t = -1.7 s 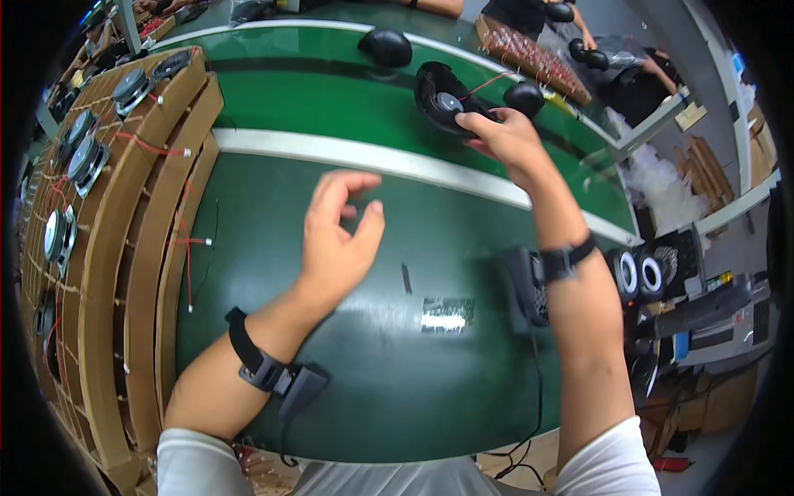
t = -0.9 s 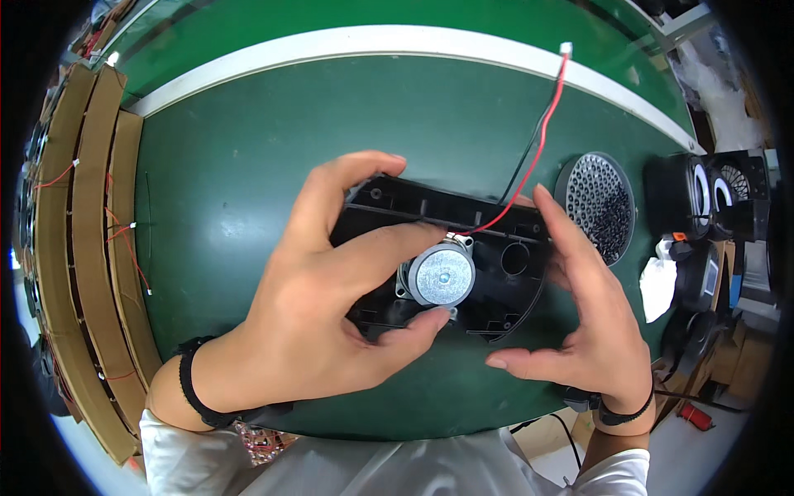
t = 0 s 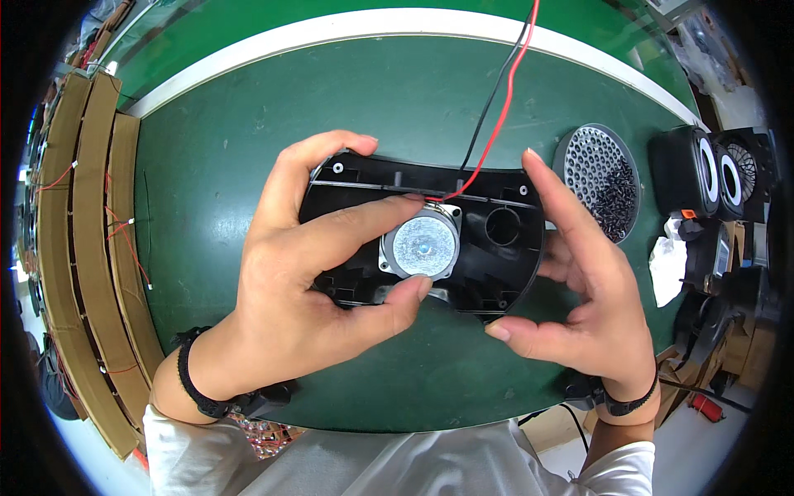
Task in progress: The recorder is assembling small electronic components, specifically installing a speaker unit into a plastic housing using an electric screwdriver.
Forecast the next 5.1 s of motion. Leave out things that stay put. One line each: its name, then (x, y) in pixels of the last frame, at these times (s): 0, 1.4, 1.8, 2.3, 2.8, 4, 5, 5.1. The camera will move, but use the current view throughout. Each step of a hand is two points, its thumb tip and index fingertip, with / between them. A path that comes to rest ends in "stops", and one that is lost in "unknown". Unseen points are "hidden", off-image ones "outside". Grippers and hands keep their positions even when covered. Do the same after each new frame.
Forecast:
black plastic housing with wired speaker: (422, 236) (407, 201) (407, 205) (406, 200) (423, 195) (419, 204) (408, 177) (414, 177)
dark grey electric screwdriver: hidden (724, 163) (724, 202) (635, 284) (582, 253) (582, 292) (759, 195) (757, 194)
left hand: (400, 287)/(404, 210) (381, 256)/(380, 177) (376, 256)/(385, 177) (405, 241)/(404, 167) (412, 246)/(420, 170) (421, 238)/(412, 171) (395, 263)/(397, 138) (380, 266)/(397, 141)
right hand: (499, 335)/(523, 167) (715, 132)/(713, 84) unknown

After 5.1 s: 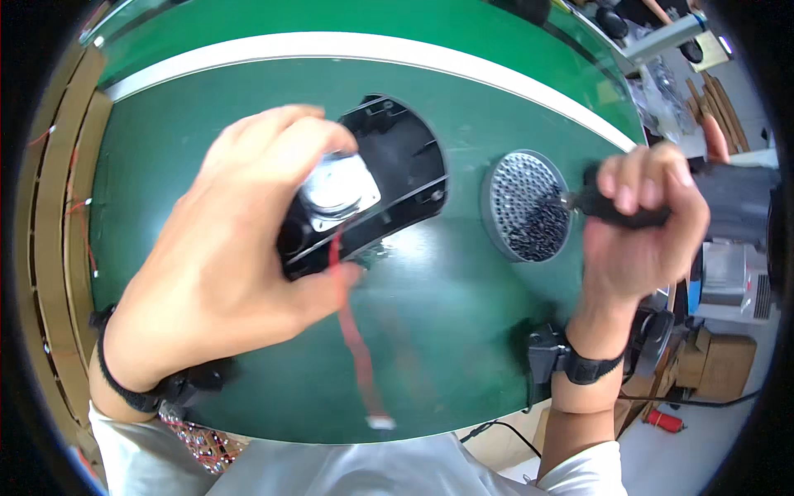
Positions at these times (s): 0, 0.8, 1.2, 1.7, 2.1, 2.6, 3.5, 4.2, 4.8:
black plastic housing with wired speaker: (354, 186) (361, 197) (394, 214) (437, 201) (442, 194) (440, 195) (379, 150) outside outside
dark grey electric screwdriver: (695, 202) (660, 184) (696, 239) (572, 230) (553, 216) (551, 230) (738, 193) (733, 159) (736, 157)
left hand: (315, 268)/(343, 151) (318, 246)/(352, 152) (331, 257)/(377, 180) (345, 252)/(404, 171) (349, 253)/(402, 167) (355, 263)/(408, 170) (325, 200)/(360, 112) outside outside
right hand: (690, 185)/(697, 117) (636, 161)/(647, 114) (738, 229)/(731, 253) (643, 190)/(610, 256) (632, 177)/(600, 243) (586, 198)/(547, 219) (746, 164)/(731, 120) (705, 115)/(702, 98) (701, 116)/(710, 102)

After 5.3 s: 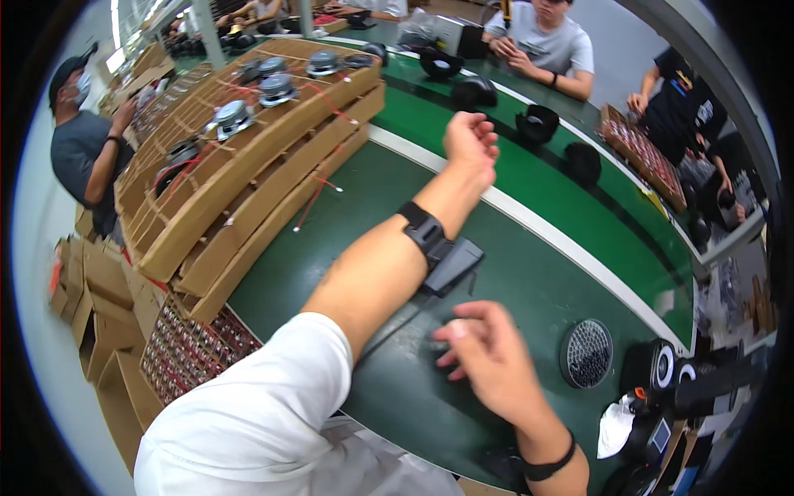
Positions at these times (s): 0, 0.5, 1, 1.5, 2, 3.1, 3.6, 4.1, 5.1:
left hand: (475, 114)/(479, 117) (550, 88)/(551, 94) (599, 86)/(595, 91) (518, 101)/(522, 107) (562, 166)/(558, 168) (586, 151)/(586, 164) (565, 150)/(568, 158) (530, 119)/(534, 127) (567, 141)/(567, 146)
right hand: (467, 324)/(472, 315) (356, 372)/(354, 362) (420, 297)/(404, 300) (476, 282)/(478, 268) (486, 272)/(478, 276) (462, 307)/(485, 285) (454, 313)/(451, 287) (471, 302)/(486, 279) (446, 291)/(457, 287)

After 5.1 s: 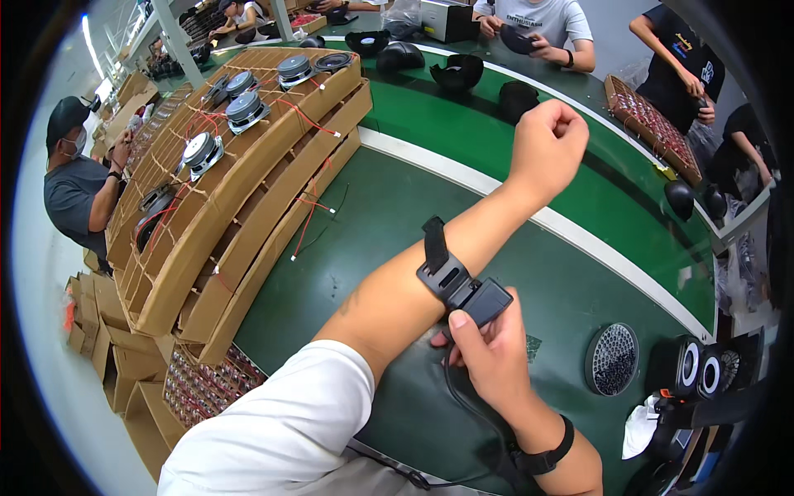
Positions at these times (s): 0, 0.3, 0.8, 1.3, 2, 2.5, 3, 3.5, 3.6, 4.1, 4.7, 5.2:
left hand: (578, 123)/(578, 128) (536, 96)/(553, 106) (708, 297)/(705, 356) (699, 396)/(671, 438) (677, 126)/(688, 167) (715, 225)/(705, 298) (725, 219)/(715, 280) (724, 205)/(714, 273) (726, 188)/(715, 260) (725, 155)/(721, 226) (734, 162)/(730, 233) (712, 104)/(711, 180)
right hand: (454, 314)/(467, 304) (503, 286)/(482, 268) (490, 313)/(474, 317) (463, 306)/(462, 290) (451, 336)/(441, 326) (439, 331)/(424, 299) (440, 323)/(432, 299) (471, 316)/(475, 309) (459, 326)/(462, 316) (448, 331)/(445, 295) (449, 336)/(452, 318) (466, 316)/(471, 302)

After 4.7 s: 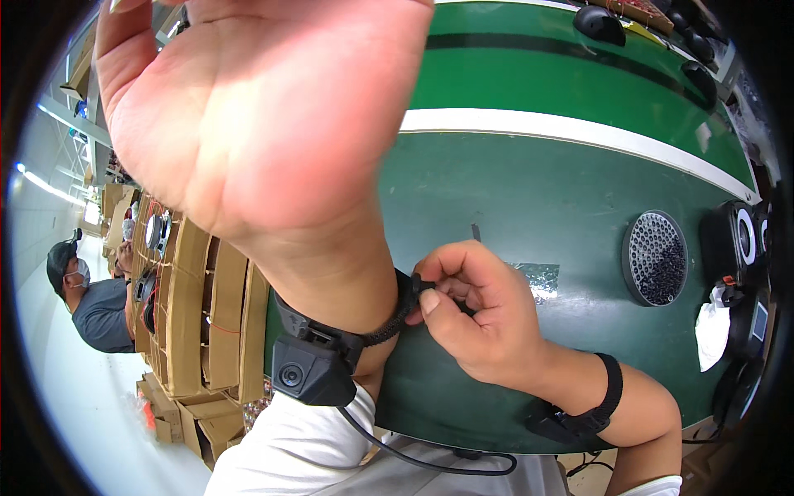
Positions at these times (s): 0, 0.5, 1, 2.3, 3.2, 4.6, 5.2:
right hand: (420, 302)/(419, 280) (429, 274)/(427, 256) (441, 264)/(435, 253) (381, 259)/(356, 245) (458, 245)/(418, 245) (638, 131)/(644, 257) (470, 295)/(455, 400)

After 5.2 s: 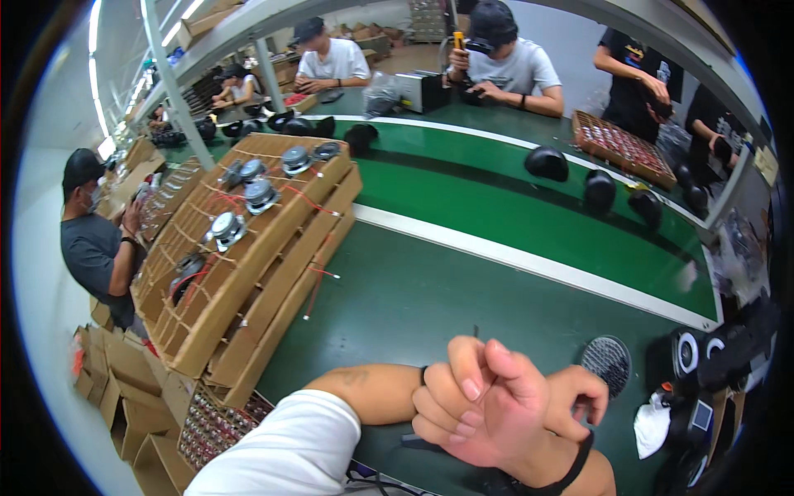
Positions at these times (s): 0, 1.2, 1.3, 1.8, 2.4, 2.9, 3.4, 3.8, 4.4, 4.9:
black plastic housing with wired speaker: hidden hidden (606, 182) (606, 182) (598, 169) (587, 186) (523, 321) (527, 313) (523, 302) (516, 345)
left hand: (582, 436)/(590, 421) (559, 334)/(561, 337) (569, 353)/(568, 356) (565, 362)/(567, 358) (503, 266)/(505, 262) (510, 250)/(511, 245) (514, 333)/(521, 260) (520, 318)/(522, 271) (517, 297)/(513, 261) (500, 356)/(518, 309)
right hand: (488, 342)/(474, 394) (624, 223)/(606, 236) (655, 232)/(640, 241) (660, 235)/(649, 237) (583, 174)/(593, 167) (590, 176)/(603, 186) (549, 347)/(562, 325) (384, 388)/(396, 382) (381, 399)/(387, 392) (612, 388)/(621, 381)

